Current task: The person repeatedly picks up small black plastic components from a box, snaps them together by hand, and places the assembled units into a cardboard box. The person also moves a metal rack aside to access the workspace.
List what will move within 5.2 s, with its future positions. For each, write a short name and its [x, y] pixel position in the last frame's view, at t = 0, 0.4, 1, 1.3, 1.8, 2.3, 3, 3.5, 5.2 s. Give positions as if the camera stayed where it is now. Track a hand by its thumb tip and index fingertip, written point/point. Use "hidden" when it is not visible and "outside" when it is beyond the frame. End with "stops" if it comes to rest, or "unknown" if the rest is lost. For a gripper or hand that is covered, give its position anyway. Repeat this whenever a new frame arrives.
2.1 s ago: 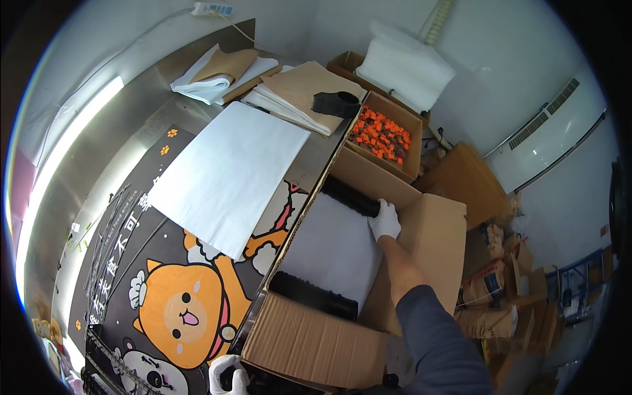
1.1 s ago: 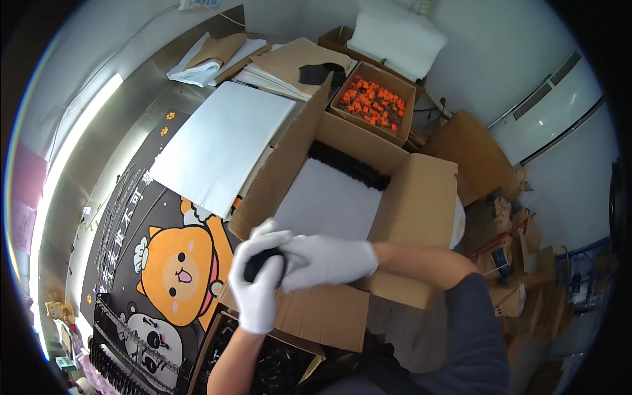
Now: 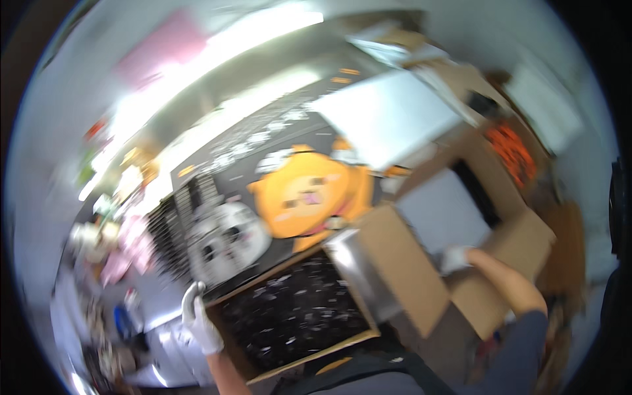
stack of dark lenses: hidden [180, 269] [176, 259] [189, 257] [200, 257] [191, 287] [227, 316] [176, 240] [267, 323]
stack of dark lenses: hidden [177, 261] [182, 245] [194, 243] [202, 251] [191, 282] [261, 318] [177, 229] [254, 308]
left hand: [196, 298]/[194, 285] [200, 300]/[186, 291] [193, 274]/[180, 264] [198, 266]/[195, 263] [200, 264]/[193, 251] [196, 293]/[197, 278] [235, 316]/[235, 315] [174, 250]/[180, 239] [262, 312]/[271, 317]
right hand: [439, 277]/[446, 268] [218, 256]/[213, 239] [205, 261]/[196, 247] [208, 258]/[207, 249] [202, 255]/[205, 253] [194, 289]/[191, 273] [266, 327]/[271, 319] [180, 234]/[189, 225] [261, 310]/[259, 300]

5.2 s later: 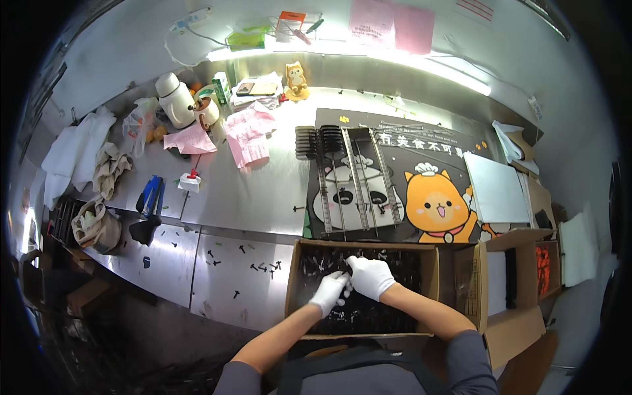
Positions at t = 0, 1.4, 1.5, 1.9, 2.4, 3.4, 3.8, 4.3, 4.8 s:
stack of dark lenses: [342, 287] [303, 160] [305, 149] [316, 158] [314, 164] [336, 253] [329, 283] [280, 153] [314, 141]
stack of dark lenses: [352, 267] [356, 154] [353, 143] [331, 156] [327, 160] [348, 243] [367, 265] [362, 154] [328, 136]
left hand: [348, 275]/[350, 283] [311, 168]/[314, 163] [310, 151]/[311, 147] [319, 169]/[319, 157] [319, 168]/[315, 160] [349, 252]/[344, 257] [342, 267]/[341, 249] [294, 154]/[294, 153] [313, 155]/[313, 149]
right hand: [353, 272]/[352, 263] [348, 166]/[345, 162] [343, 148]/[340, 145] [329, 164]/[326, 156] [323, 165]/[330, 156] [350, 246]/[349, 243] [354, 273]/[355, 272] [350, 162]/[349, 161] [330, 146]/[325, 142]

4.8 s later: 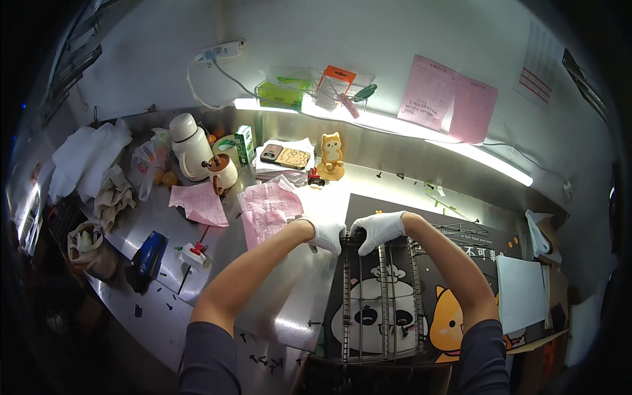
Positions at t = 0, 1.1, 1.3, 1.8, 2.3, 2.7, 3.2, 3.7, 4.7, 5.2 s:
stack of dark lenses: [343, 237] [338, 238] [354, 191] [345, 345] [347, 384] outside outside outside [503, 394] [503, 392]
stack of dark lenses: [359, 236] [374, 272] [375, 270] [371, 352] [369, 382] outside outside outside [535, 394] [529, 393]
left hand: [339, 256]/[339, 245] [347, 230]/[344, 232] [365, 199]/[362, 203] [358, 345]/[356, 346] [361, 378]/[364, 374] outside outside outside outside outside/[499, 394]
right hand: [361, 252]/[355, 239] [364, 270]/[367, 258] [365, 268]/[370, 256] [363, 353]/[359, 343] [359, 384]/[357, 373] outside outside outside/[404, 386] outside/[533, 392] outside/[525, 392]

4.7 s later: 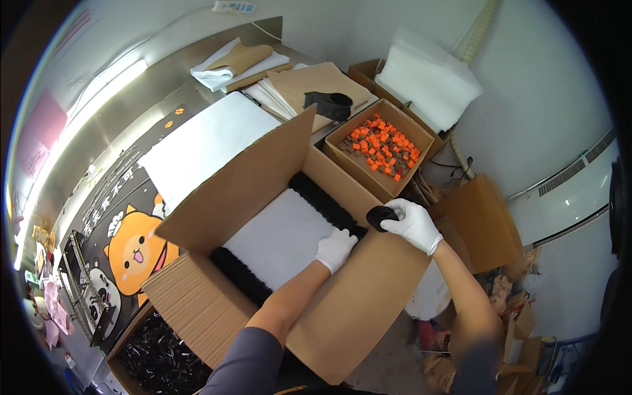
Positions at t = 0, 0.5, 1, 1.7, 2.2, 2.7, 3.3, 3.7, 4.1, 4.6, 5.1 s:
stack of dark lenses: [355, 233] [355, 230] [351, 238] [356, 243] [357, 242] [359, 243] [283, 235] [269, 248] [243, 238] [238, 247] hidden
stack of dark lenses: [381, 217] [375, 219] [358, 234] [363, 232] [364, 234] [363, 235] [343, 227] [343, 227] [343, 227] [343, 227] hidden
left hand: [351, 247]/[351, 241] [356, 238]/[352, 236] [351, 241]/[347, 237] [357, 251]/[354, 237] [357, 250]/[352, 238] [360, 248]/[353, 240] [287, 223]/[283, 218] [238, 250]/[233, 247] [249, 261]/[244, 257] [204, 342]/[201, 322] [146, 364]/[143, 354]
right hand: [385, 225]/[387, 209] [381, 227]/[377, 215] [365, 231]/[363, 229] [372, 222]/[374, 224] [368, 227]/[370, 227] [365, 226]/[367, 226] [290, 236]/[288, 238] [275, 250]/[274, 242] [249, 241]/[243, 232] [240, 246]/[243, 231] [233, 239]/[235, 243]

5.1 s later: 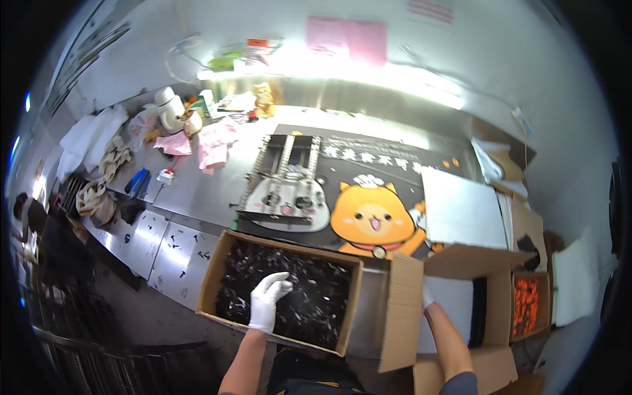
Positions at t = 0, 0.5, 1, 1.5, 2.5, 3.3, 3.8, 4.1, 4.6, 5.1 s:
metal rack with notched bars: [282, 178] [280, 177] [271, 231] [285, 273] [265, 291] [253, 292] [216, 363] [176, 389] [98, 383] [107, 394]
thin metal rod: hidden hidden hidden [315, 273] [468, 260] [348, 151] hidden hidden hidden hidden
left hand: [276, 282]/[283, 274] [253, 175]/[264, 179] [258, 215]/[277, 207] [285, 280]/[283, 227] [268, 309]/[290, 277] [261, 315]/[258, 273] [224, 372]/[189, 348] outside/[149, 394] [114, 383]/[101, 374] [146, 385]/[132, 380]
right hand: [412, 274]/[403, 276] [342, 192]/[345, 189] [303, 249]/[302, 242] [362, 294]/[364, 292] [530, 206]/[525, 212] [320, 178]/[318, 161] [300, 224]/[288, 215] [271, 235]/[265, 237] [205, 360]/[207, 362] [231, 365]/[234, 364]

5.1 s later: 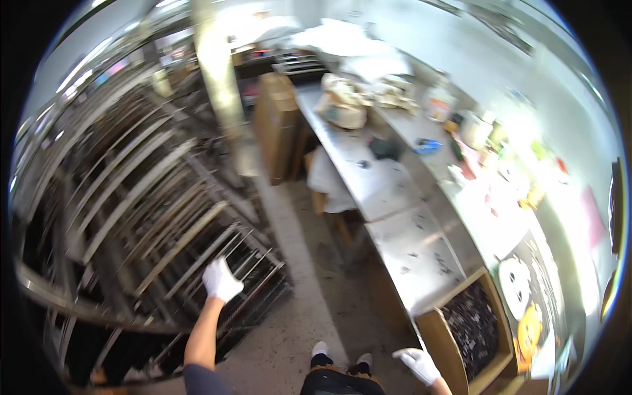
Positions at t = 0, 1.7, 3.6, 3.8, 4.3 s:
metal rack full of dark lenses: [235, 272] [514, 266] stops
stack of dark lenses: hidden [508, 289] [511, 300] [517, 300] [481, 325]
stack of dark lenses: hidden [516, 306] [507, 319] [516, 325] [488, 331]
left hand: [237, 281]/[223, 260] [494, 216]/[496, 218] [522, 300]/[518, 301] [523, 307]/[522, 307] [481, 326]/[490, 324]
right hand: [400, 358]/[394, 356] [499, 306]/[501, 311] [515, 310]/[510, 309] [521, 315]/[518, 315] [487, 327]/[486, 331]

